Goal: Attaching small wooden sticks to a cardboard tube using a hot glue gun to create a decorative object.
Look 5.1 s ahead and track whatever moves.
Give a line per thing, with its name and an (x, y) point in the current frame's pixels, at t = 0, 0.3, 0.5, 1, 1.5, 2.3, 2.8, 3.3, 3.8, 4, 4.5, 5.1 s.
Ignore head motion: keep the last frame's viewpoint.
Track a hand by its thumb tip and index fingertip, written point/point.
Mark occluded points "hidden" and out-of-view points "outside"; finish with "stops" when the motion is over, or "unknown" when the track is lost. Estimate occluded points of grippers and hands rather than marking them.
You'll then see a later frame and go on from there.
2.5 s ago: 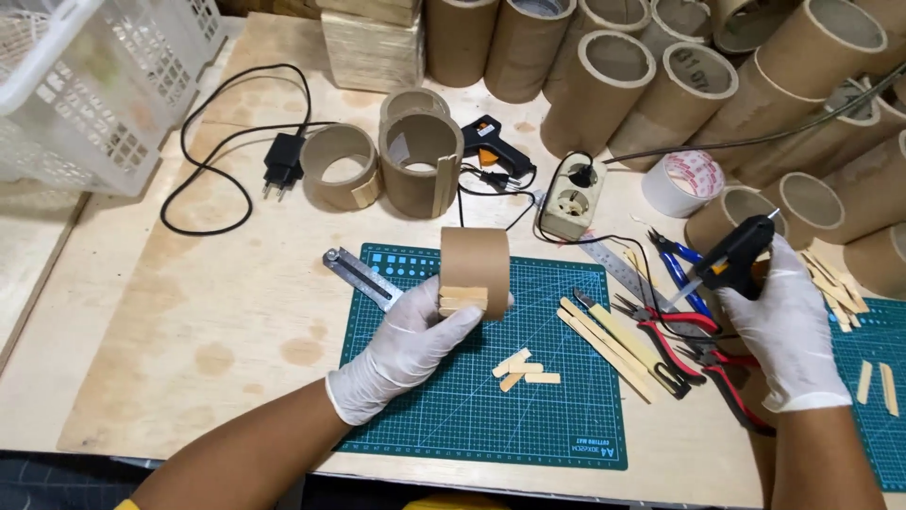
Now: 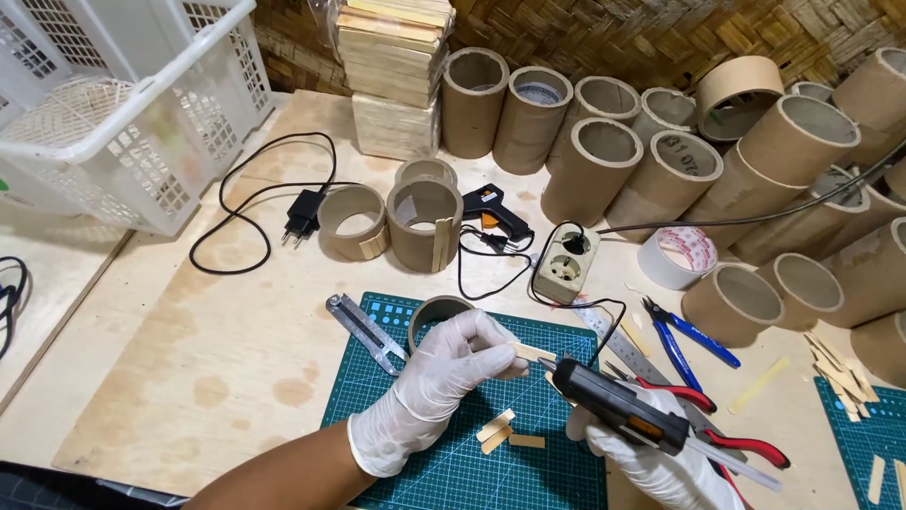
large black hot glue gun: hidden (620, 407) (623, 408) (624, 416) (626, 418) (632, 414) (630, 416) (611, 410) (729, 324) (705, 324) (694, 325) (694, 325)
small flat wooden stick: (531, 353) (531, 361) (530, 361) (529, 366) (533, 372) (532, 366) (530, 366) (525, 345) (519, 336) (519, 337) (525, 349) (546, 367)
left hand: (514, 350)/(511, 350) (515, 355)/(515, 358) (514, 359)/(513, 361) (512, 364)/(514, 366) (516, 369)/(513, 373) (515, 367)/(516, 368) (514, 371)/(515, 369) (511, 356)/(505, 357) (496, 334)/(489, 337) (496, 335)/(491, 336) (501, 342)/(501, 346) (513, 374)/(508, 363)

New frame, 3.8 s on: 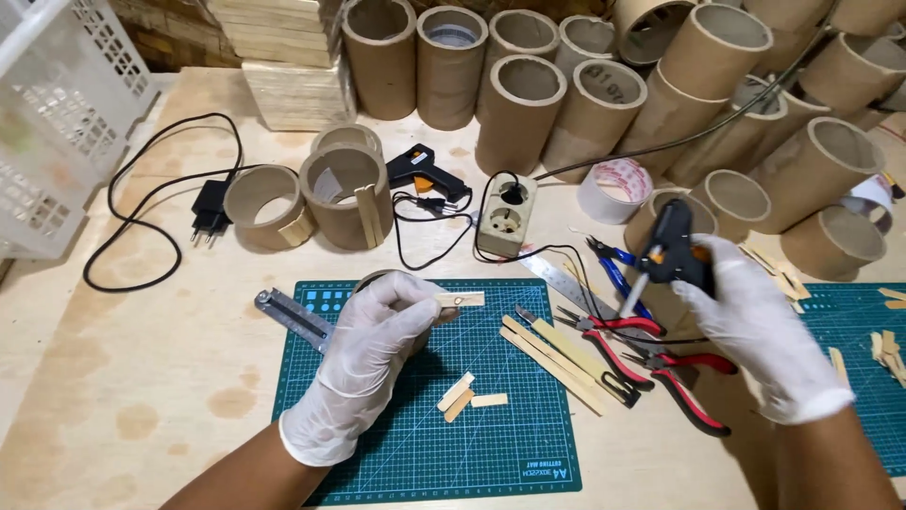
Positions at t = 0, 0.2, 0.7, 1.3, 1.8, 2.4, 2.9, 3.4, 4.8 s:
short cardboard tube with glued sticks: (377, 282) (377, 282) (377, 282) (377, 282) (403, 294) (451, 301) (447, 298) (446, 297) (448, 306)
large black hot glue gun: (671, 249) (650, 253) (638, 255) stops
small flat wooden stick: (460, 299) (461, 300) (470, 310) (493, 325) (508, 322) (467, 303) (462, 305) (458, 309) (451, 318)
left hand: (438, 301)/(432, 305) (438, 302)/(434, 304) (442, 308)/(445, 312) (458, 340)/(454, 330) (429, 344)/(421, 332) (462, 348)/(478, 277) (459, 346)/(474, 272) (459, 347)/(473, 273) (453, 354)/(476, 274)
right hand: (681, 284)/(687, 240) (663, 288)/(674, 240) (614, 297)/(603, 297) (524, 327)/(530, 328) (537, 321)/(544, 321) (495, 302)/(497, 311) (491, 299)/(494, 310) (488, 301)/(492, 318) (501, 318)/(476, 302)

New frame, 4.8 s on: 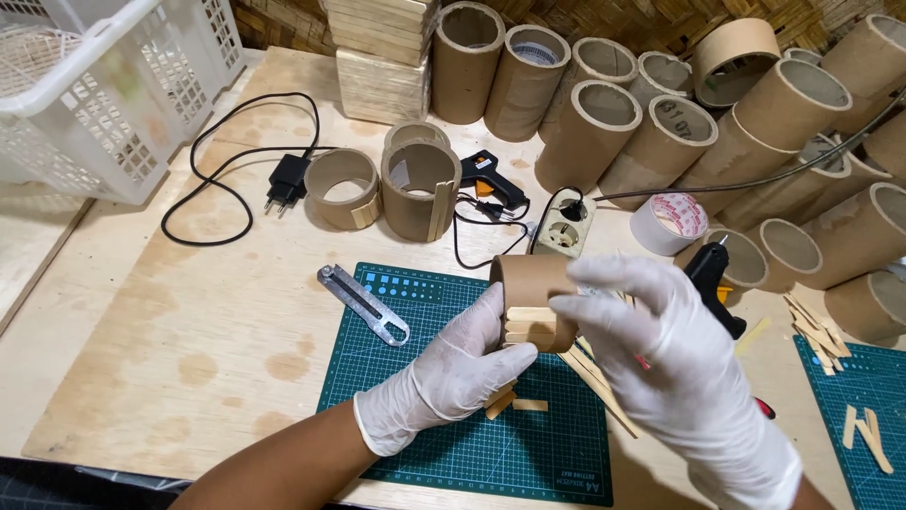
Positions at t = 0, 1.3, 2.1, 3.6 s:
short cardboard tube with glued sticks: (534, 300) (535, 295) (487, 268) (454, 311)
large black hot glue gun: (709, 280) (709, 280) (709, 280) (816, 278)
small flat wooden stick: (529, 313) (521, 312) (475, 290) hidden
left hand: (533, 346)/(554, 276) (525, 321)/(546, 273) (484, 291)/(494, 246) (527, 404)/(529, 407)
right hand: (580, 320)/(561, 301) (577, 334)/(542, 324) (659, 376)/(623, 350) (774, 302)/(802, 273)

